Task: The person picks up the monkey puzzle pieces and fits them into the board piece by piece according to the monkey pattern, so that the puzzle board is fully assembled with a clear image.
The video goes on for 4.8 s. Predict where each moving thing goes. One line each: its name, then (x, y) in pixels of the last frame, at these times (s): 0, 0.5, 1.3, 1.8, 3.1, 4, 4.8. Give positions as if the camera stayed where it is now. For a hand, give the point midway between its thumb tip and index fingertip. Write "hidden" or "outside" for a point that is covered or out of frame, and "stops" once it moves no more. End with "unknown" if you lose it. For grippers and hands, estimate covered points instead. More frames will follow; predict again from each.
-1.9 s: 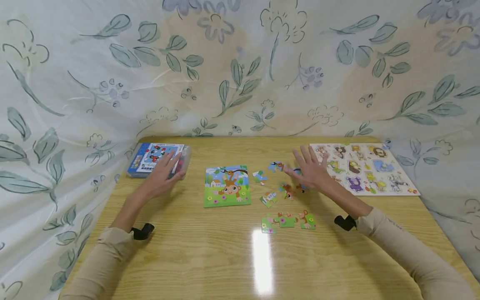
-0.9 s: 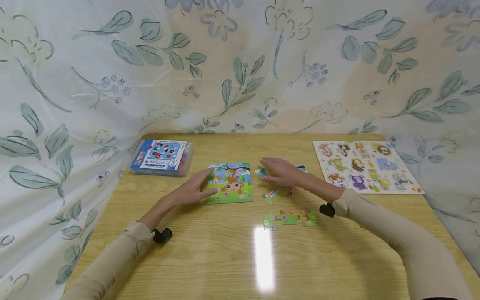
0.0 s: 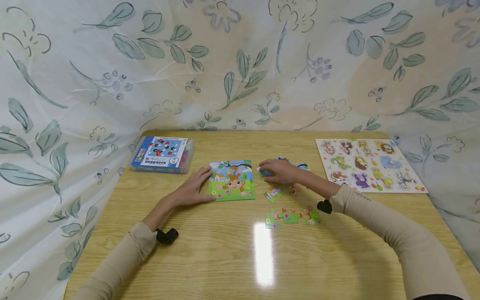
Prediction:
blue puzzle corner piece with cloud and leaves: (264, 172) (264, 172) (264, 170) (246, 163) (219, 168) stops
right hand: (263, 176) (264, 177) (264, 175) (244, 167) (218, 171) (217, 173) (217, 175)

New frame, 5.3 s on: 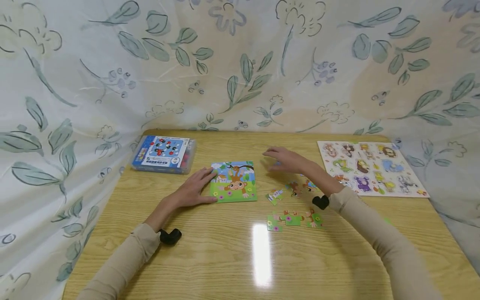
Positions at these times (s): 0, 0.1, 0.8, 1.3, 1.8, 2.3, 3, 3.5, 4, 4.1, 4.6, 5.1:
blue puzzle piece with branch and monkey tail: (280, 165) (280, 165) (282, 163) (283, 162) (282, 162) (280, 161) (252, 163) (233, 167) stops
right hand: (266, 163) (277, 163) (287, 163) (286, 165) (287, 166) (285, 164) (252, 166) (236, 169) (234, 171) stops

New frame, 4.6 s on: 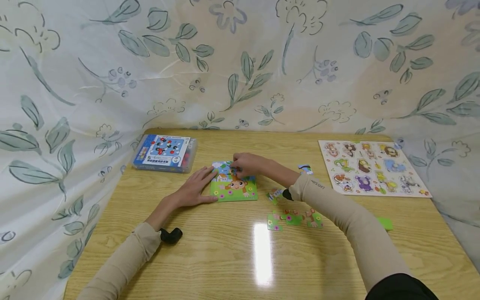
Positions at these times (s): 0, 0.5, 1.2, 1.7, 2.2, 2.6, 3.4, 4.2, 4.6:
right hand: (236, 173) (237, 173) (237, 174) (237, 174) (237, 174) (274, 171) (308, 173) stops

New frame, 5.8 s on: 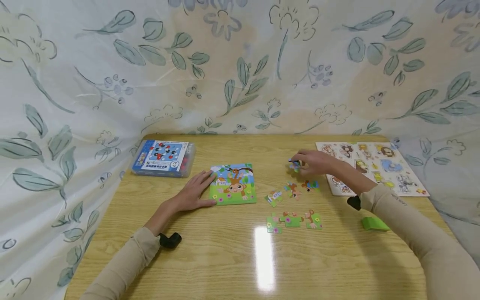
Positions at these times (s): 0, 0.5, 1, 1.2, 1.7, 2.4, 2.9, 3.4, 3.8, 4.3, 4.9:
blue puzzle corner piece with dark branch: (295, 164) (259, 169) (244, 170) stops
right hand: (297, 167) (260, 171) (246, 172) (247, 172) (246, 174) (246, 175) (248, 176) (276, 199) stops

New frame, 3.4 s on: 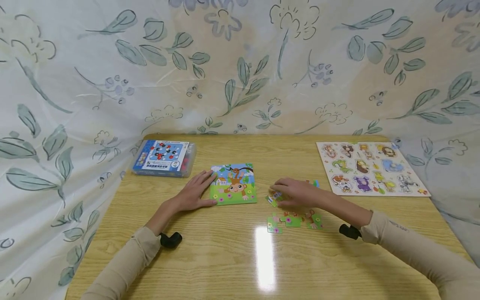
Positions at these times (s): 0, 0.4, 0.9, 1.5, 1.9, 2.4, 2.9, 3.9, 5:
green puzzle piece with little house: (275, 198) (274, 198) (274, 198) (273, 198) (271, 198) (270, 198) (269, 198) (221, 183) (219, 181)
right hand: (277, 197) (277, 201) (277, 200) (277, 201) (275, 201) (276, 201) (276, 201) (223, 186) (225, 186)

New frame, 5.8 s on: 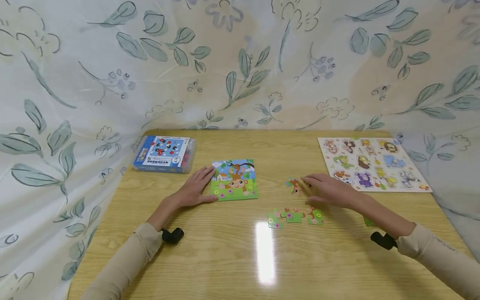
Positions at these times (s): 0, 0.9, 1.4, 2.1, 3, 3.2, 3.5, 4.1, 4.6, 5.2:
puzzle piece with orange monkey body: (294, 186) (293, 185) (293, 185) (292, 185) (255, 181) (245, 179) (237, 179) stops
right hand: (307, 191) (298, 189) (298, 191) (297, 189) (258, 181) (248, 180) (240, 180) (235, 179) stops

